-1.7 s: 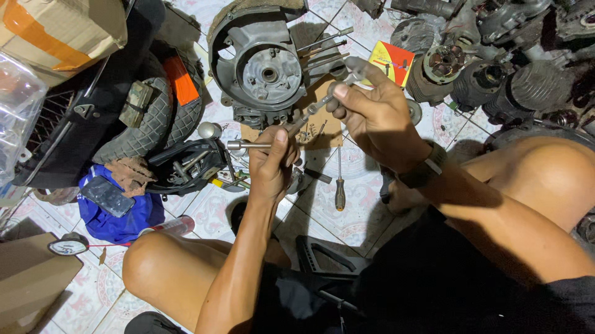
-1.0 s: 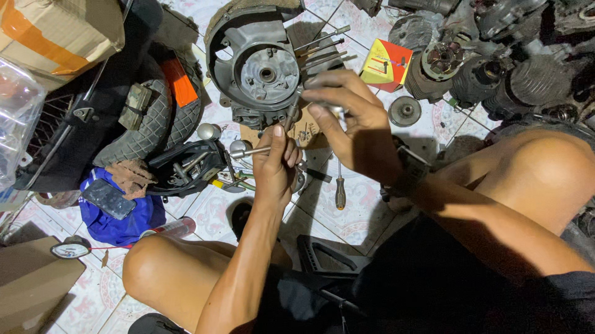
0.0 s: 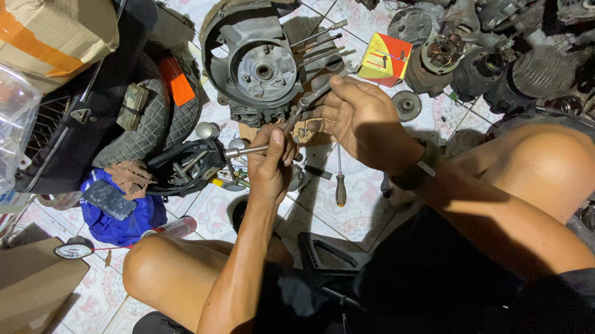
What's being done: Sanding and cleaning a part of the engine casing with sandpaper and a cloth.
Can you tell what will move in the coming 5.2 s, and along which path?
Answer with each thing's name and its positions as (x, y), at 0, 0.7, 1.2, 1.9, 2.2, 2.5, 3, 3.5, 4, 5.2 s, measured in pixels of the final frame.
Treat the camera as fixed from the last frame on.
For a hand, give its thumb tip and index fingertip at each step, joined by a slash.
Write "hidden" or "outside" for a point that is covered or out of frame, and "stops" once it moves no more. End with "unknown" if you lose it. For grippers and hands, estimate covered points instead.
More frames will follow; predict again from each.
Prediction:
Y-shaped socket wrench: (279, 143) (271, 141) (271, 141) (270, 141) (270, 141) (271, 141) (267, 143) (262, 145) (261, 146) (272, 152)
small combination wrench: (325, 87) (348, 83) (340, 104) (336, 108) (339, 105) (335, 108) (331, 117) (332, 120) (330, 118) (313, 151)
small metal pin: (304, 103) (310, 109) (311, 115) (312, 118) (311, 119) (314, 120) (313, 127) (309, 127) (312, 128) hidden
left hand: (278, 132)/(289, 130) (274, 129)/(285, 126) (281, 128)/(290, 125) (281, 128)/(289, 127) (279, 128)/(287, 127) (282, 128)/(289, 127) (279, 129)/(285, 137) (274, 126)/(278, 138) (273, 128)/(276, 142) (307, 150)/(304, 137)
right hand: (332, 80)/(319, 88) (350, 65)/(335, 70) (313, 108)/(318, 117) (321, 113)/(325, 116) (313, 115)/(318, 113) (323, 123)/(323, 124) (321, 129)/(317, 121) (314, 131)/(314, 134) (315, 134)/(310, 128) (306, 165)/(307, 164)

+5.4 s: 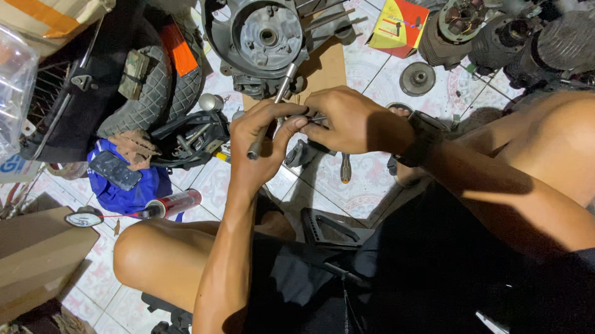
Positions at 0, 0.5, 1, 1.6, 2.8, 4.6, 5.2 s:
Y-shaped socket wrench: (273, 115) (226, 133) (243, 153) (238, 147) hidden hidden hidden
small metal pin: hidden hidden (310, 113) (309, 104) (297, 81) (219, 70) (231, 78)
left hand: (309, 116)/(308, 105) (240, 127)/(238, 126) (244, 152)/(243, 151) (248, 149)/(231, 150) (262, 70)/(273, 110) (215, 82)/(213, 74) (219, 83)/(224, 78)
right hand: (306, 130)/(310, 124) (328, 124)/(328, 119) (321, 117)/(325, 113) (316, 104)/(323, 104) (311, 91)/(311, 83) unknown

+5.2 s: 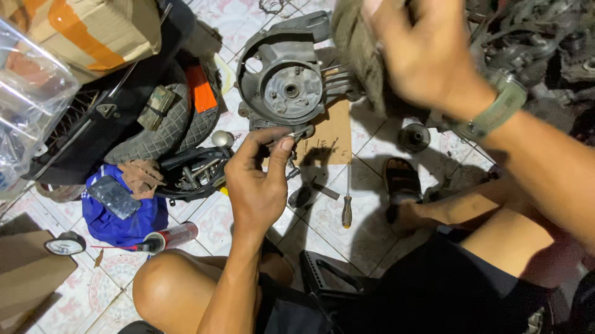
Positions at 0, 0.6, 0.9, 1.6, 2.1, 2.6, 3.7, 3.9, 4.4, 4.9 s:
small metal pin: (296, 135) hidden hidden (338, 149) (332, 142) hidden hidden hidden hidden hidden
dirty beige cloth glove: (361, 51) (344, 156) (341, 158) (358, 159) (366, 134) (340, 147) (361, 156) (352, 151) (331, 162) (270, 180)
left hand: (285, 138)/(288, 133) (315, 145)/(316, 155) (319, 149)/(325, 155) (336, 152)/(332, 154) (317, 146)/(317, 148) (321, 151)/(326, 161) (347, 158)/(331, 137) (335, 152)/(328, 139) (313, 148)/(307, 135) (259, 164)/(247, 144)
right hand: (363, 20)/(376, 35) (345, 162)/(330, 142) (351, 159)/(336, 144) (347, 129)/(339, 140) (373, 99)/(350, 102) (354, 140)/(343, 142) (355, 117)/(357, 149) (346, 125)/(352, 154) (328, 138)/(302, 133) (326, 163)/(326, 167)

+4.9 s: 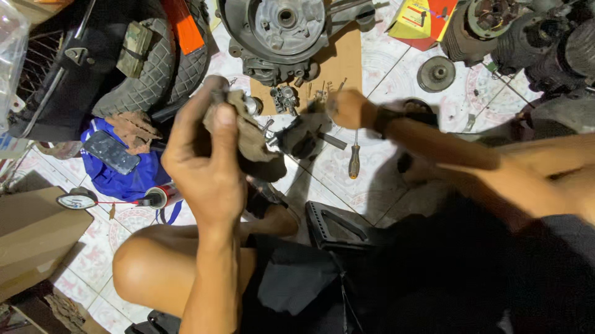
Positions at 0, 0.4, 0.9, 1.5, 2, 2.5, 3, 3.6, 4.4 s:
small metal pin: hidden hidden hidden (306, 95) (325, 90) (325, 98) (326, 96) (329, 97) (331, 98)
dirty beige cloth glove: (244, 130) (266, 135) (257, 143) (288, 125) (303, 122) (302, 129) (301, 128) (305, 129) (307, 129)
folded dark sandpaper: (333, 141) (320, 134) (307, 56) hidden hidden hidden hidden hidden hidden
left hand: (226, 109)/(212, 84) (252, 126)/(239, 105) (261, 124)/(254, 107) (300, 107)/(293, 92) (321, 100)/(315, 85) (318, 105)/(314, 97) (321, 107)/(317, 99) stops
right hand: (330, 108)/(330, 113) (333, 144)/(334, 137) (334, 77)/(336, 58) (343, 87)/(336, 75) (345, 91)/(341, 66) (336, 91)/(348, 71) (331, 93)/(346, 75) (334, 94)/(347, 78) (341, 95)/(352, 81)

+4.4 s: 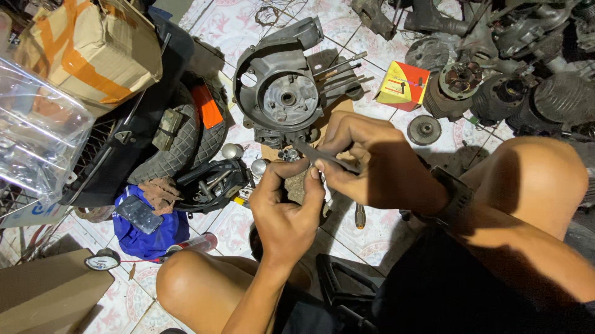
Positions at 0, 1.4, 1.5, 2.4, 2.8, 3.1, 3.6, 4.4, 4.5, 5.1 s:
dirty beige cloth glove: (297, 188) (298, 189) (297, 190) (296, 192) (297, 192) (298, 192) (323, 191) (327, 196) (328, 197) (322, 196)
folded dark sandpaper: (318, 155) (315, 154) (318, 149) (317, 158) (319, 154) (318, 156) (318, 143) (321, 139) (321, 141) (303, 170)
left hand: (308, 172)/(305, 166) (308, 172)/(305, 166) (308, 172)/(305, 166) (307, 175)/(305, 169) (309, 173)/(305, 169) (308, 174)/(306, 172) (302, 171)/(304, 164) (312, 173)/(307, 150) (312, 174)/(306, 151) (306, 177)/(301, 160)
right hand: (317, 163)/(324, 153) (320, 162)/(326, 150) (321, 157)/(327, 145) (321, 170)/(325, 157) (320, 164)/(325, 151) (317, 165)/(324, 153) (319, 150)/(328, 140) (325, 152)/(322, 131) (324, 156)/(321, 133) (317, 175)/(313, 156)

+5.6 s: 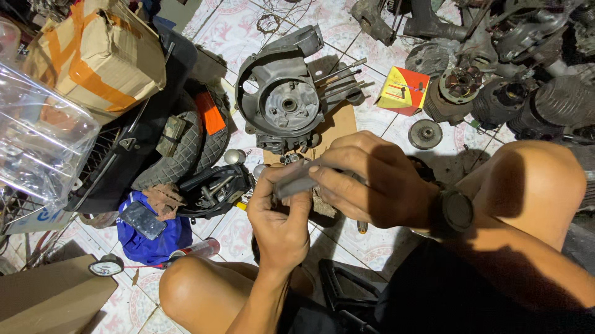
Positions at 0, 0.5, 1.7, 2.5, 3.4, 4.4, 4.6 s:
small metal pin: hidden (310, 163) (311, 171) (310, 166) (294, 163) (310, 167) (311, 168)
dirty beige cloth glove: (322, 204) (318, 188) (303, 193) (315, 196) (304, 192) (312, 196) (315, 197)
folded dark sandpaper: (300, 179) (326, 146) (317, 157) (327, 141) (318, 158) (329, 153) (331, 150)
left hand: (304, 184)/(302, 169) (311, 178)/(306, 160) (312, 179)/(308, 172) (306, 177)/(305, 167) (291, 173)/(291, 163) (305, 178)/(306, 168) (307, 177)/(308, 168)
right hand: (320, 191)/(315, 171) (333, 160)/(333, 144) (321, 169)/(322, 156) (329, 148)/(327, 139) (334, 161)/(320, 155) (325, 150)/(329, 149) (327, 146)/(336, 149)

